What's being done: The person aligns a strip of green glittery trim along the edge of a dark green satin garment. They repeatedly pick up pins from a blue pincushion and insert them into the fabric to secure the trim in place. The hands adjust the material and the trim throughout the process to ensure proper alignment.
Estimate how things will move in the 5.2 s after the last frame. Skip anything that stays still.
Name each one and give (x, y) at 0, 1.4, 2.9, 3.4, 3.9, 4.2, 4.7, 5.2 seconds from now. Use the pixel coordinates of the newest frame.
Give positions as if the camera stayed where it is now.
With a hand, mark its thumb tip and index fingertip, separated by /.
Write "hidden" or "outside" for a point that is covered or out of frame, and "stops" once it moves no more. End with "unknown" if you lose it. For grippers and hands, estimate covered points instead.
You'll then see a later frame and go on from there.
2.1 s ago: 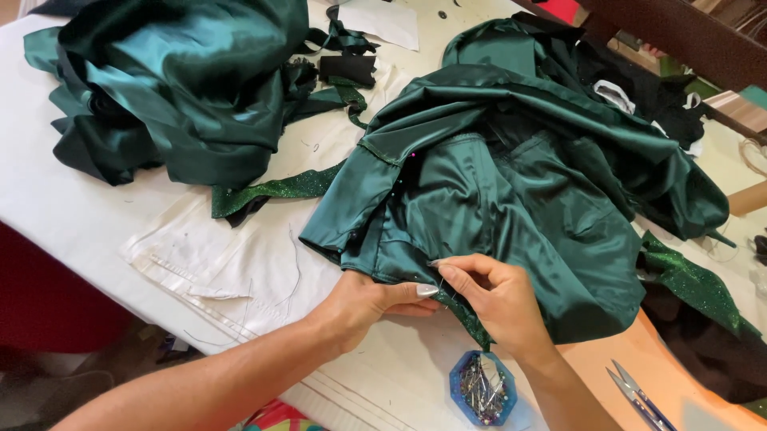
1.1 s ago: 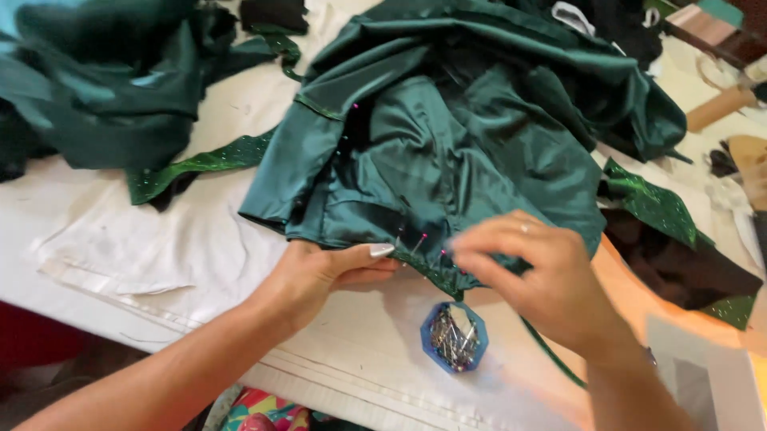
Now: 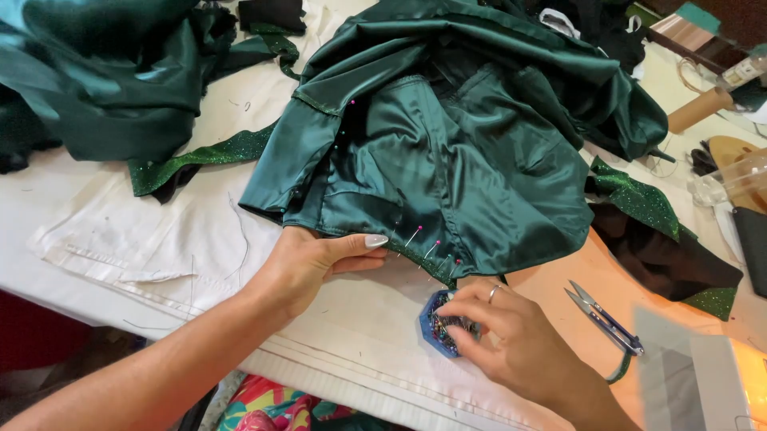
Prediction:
dark green satin garment: (446, 141) (447, 141) (426, 132) (426, 130) (430, 130) (429, 129) (416, 129) (414, 130)
green glittery trim strip: (415, 257) (414, 256) (375, 239) (372, 241) (374, 238) (385, 241) (354, 242) (350, 249)
yellow-headed sewing pin: hidden (437, 323) (368, 226) (368, 226) (368, 225) (379, 225) hidden hidden
left hand: (377, 237)/(381, 243) (378, 239)/(382, 240) (352, 229)/(367, 239) (353, 251)/(371, 239) (366, 243)/(372, 236) (359, 248)/(372, 236) (331, 245)/(336, 253) (315, 236)/(313, 246)
right hand: (447, 330)/(440, 316) (449, 329)/(438, 320) (380, 231)/(383, 227) (377, 231)/(382, 229) (378, 227)/(381, 223) (398, 221)/(388, 221) (379, 245)/(362, 238) (347, 248)/(360, 245)

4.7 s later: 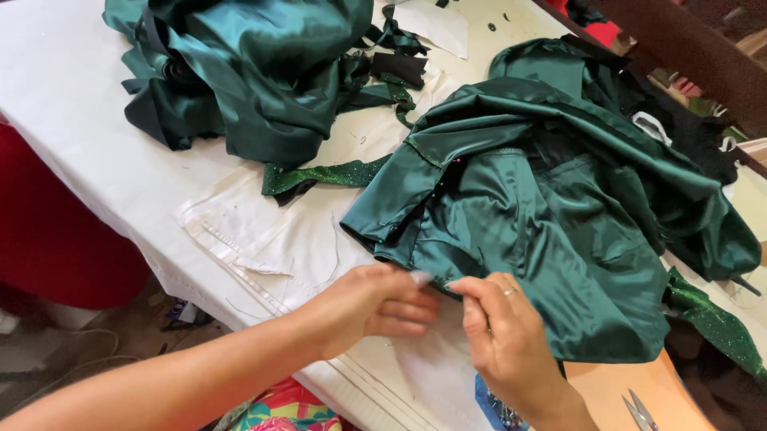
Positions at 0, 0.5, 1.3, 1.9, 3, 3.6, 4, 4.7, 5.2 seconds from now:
green glittery trim strip: (448, 291) (448, 297) (456, 294) (458, 303) (463, 308) (454, 309) (450, 298) (448, 307) (434, 303)
left hand: (425, 287)/(422, 295) (427, 278)/(416, 285) (432, 282)/(427, 283) (430, 290)/(425, 289) (419, 288)/(413, 295) (404, 286)/(411, 296) (410, 288)/(412, 290) (412, 283)/(410, 287) (414, 281)/(408, 284)
right hand: (472, 301)/(456, 290) (440, 294)/(454, 295) (444, 290)/(457, 288) (445, 292)/(453, 296) (436, 296)/(440, 291) (428, 308)/(426, 303) (426, 296)/(430, 297) (435, 290)/(432, 292) (430, 296)/(429, 290)

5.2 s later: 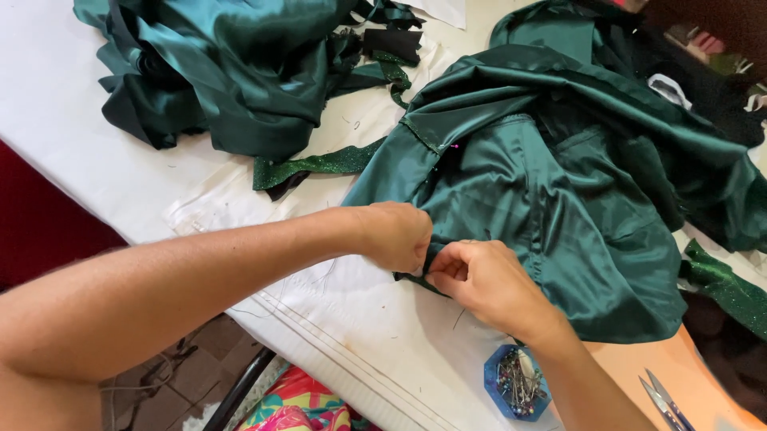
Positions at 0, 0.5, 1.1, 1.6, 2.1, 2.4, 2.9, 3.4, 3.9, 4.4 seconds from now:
dark green satin garment: (543, 176) (546, 176) (551, 178) (555, 179) (555, 180) (553, 180) (549, 185) (552, 184) (567, 199) (566, 198)
green glittery trim strip: (436, 289) (457, 295) (470, 305) (479, 306) (460, 287) (429, 283) (426, 271) (441, 273) (447, 297) (432, 286)
left hand: (414, 267)/(408, 271) (417, 269)/(405, 273) (426, 282)/(418, 275) (412, 287)/(414, 287) (409, 280)/(408, 283) (410, 275)/(419, 271) (403, 258)/(419, 265) (435, 266)/(416, 270) (442, 288)/(425, 299) (438, 336)/(429, 345)
right hand: (432, 282)/(431, 275) (439, 277)/(434, 278) (432, 282)/(435, 277) (433, 282)/(436, 278) (437, 291)/(440, 275) (443, 300)/(438, 279) (437, 272)/(443, 277) (448, 275)/(453, 271) (454, 302)/(456, 293) (450, 298)/(451, 290)

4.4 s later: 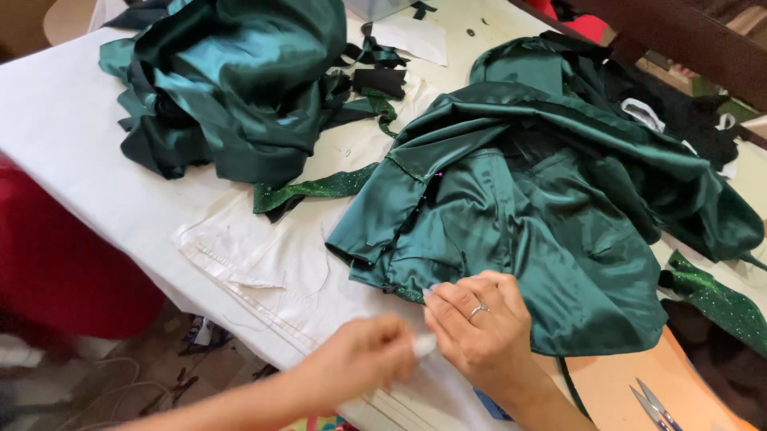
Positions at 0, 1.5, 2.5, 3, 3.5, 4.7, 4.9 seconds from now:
dark green satin garment: (523, 208) (518, 205) (516, 206) (510, 203) (511, 206) stops
green glittery trim strip: (410, 293) (451, 298) (454, 298) (450, 295) (454, 298) (429, 286) (429, 286)
left hand: (420, 342)/(412, 352) (419, 269)/(426, 285) (416, 267)/(414, 288) (415, 265)/(424, 281) (416, 269)/(423, 281) (412, 267)/(415, 282) (413, 266)/(412, 282)
right hand: (426, 303)/(427, 296) (449, 339)/(447, 334) (437, 340)/(435, 339) (424, 348)/(422, 359) (441, 369)/(425, 349) (428, 276)/(434, 274) (427, 275)/(433, 274)

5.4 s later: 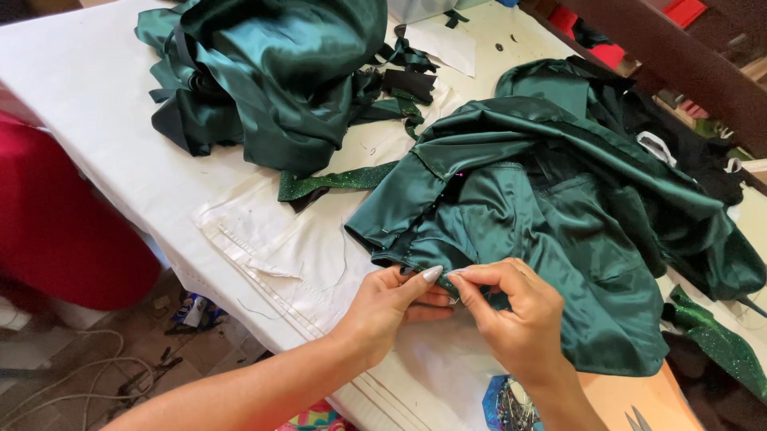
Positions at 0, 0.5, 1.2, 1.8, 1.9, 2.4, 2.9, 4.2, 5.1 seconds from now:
dark green satin garment: (542, 224) (544, 223) (546, 223) (547, 227) (550, 226) (558, 238) stops
green glittery trim strip: (452, 290) (470, 303) (467, 306) (470, 304) (474, 308) (487, 319) stops
yellow-headed sewing pin: (447, 277) (451, 266) (444, 273) (460, 285) stops
left hand: (438, 270)/(434, 286) (438, 272)/(441, 283) (437, 272)/(441, 285) (444, 278)/(445, 290) (446, 279)/(449, 290) (447, 284)/(453, 286) (448, 288)/(457, 289) stops
right hand: (455, 278)/(463, 280) (455, 269)/(461, 266) (450, 274)/(451, 277) (476, 329)/(499, 288) (483, 338)/(508, 298) (569, 415)/(563, 415) (513, 425)/(514, 403) (515, 425)/(528, 406) (518, 419)/(522, 409)

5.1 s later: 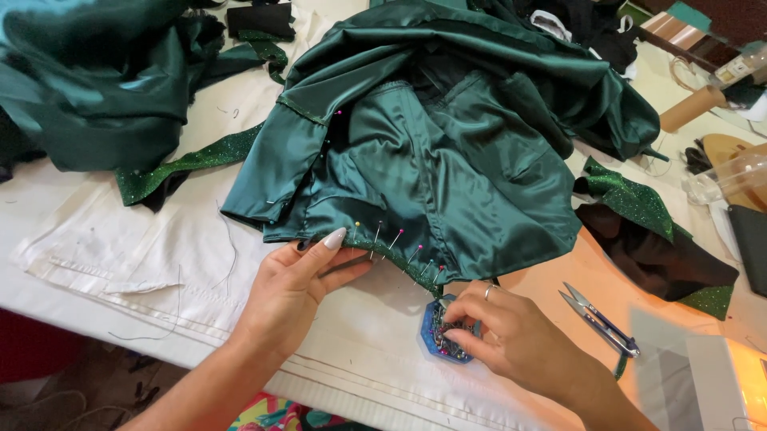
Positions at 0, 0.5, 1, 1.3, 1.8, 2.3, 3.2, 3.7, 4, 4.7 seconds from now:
dark green satin garment: (434, 147) (434, 146) (432, 146) (430, 146) (429, 146) (400, 143) (390, 141) (378, 143) stops
green glittery trim strip: (392, 255) (392, 255) (392, 256) (391, 256) (387, 254) (360, 256) (319, 249) (310, 252) (309, 257) (312, 259)
silver sewing pin: hidden (447, 331) (447, 332) (457, 316) (479, 285) (315, 234) (294, 243) (283, 248) stops
left hand: (339, 237)/(353, 235) (339, 237)/(353, 235) (338, 237)/(354, 233) (338, 237)/(354, 234) (339, 238)/(352, 236) (335, 239)/(344, 243) (272, 238)/(259, 240) (265, 238)/(247, 257) (266, 241)/(251, 253) (262, 244)/(258, 248)
right hand: (449, 336)/(451, 326) (451, 338)/(451, 326) (453, 335)/(460, 330) (467, 319)/(467, 310) (502, 292)/(490, 283) (330, 241)/(321, 234) (304, 252)/(312, 239) (294, 252)/(294, 244) (290, 257)/(290, 252) (291, 257)/(290, 253)

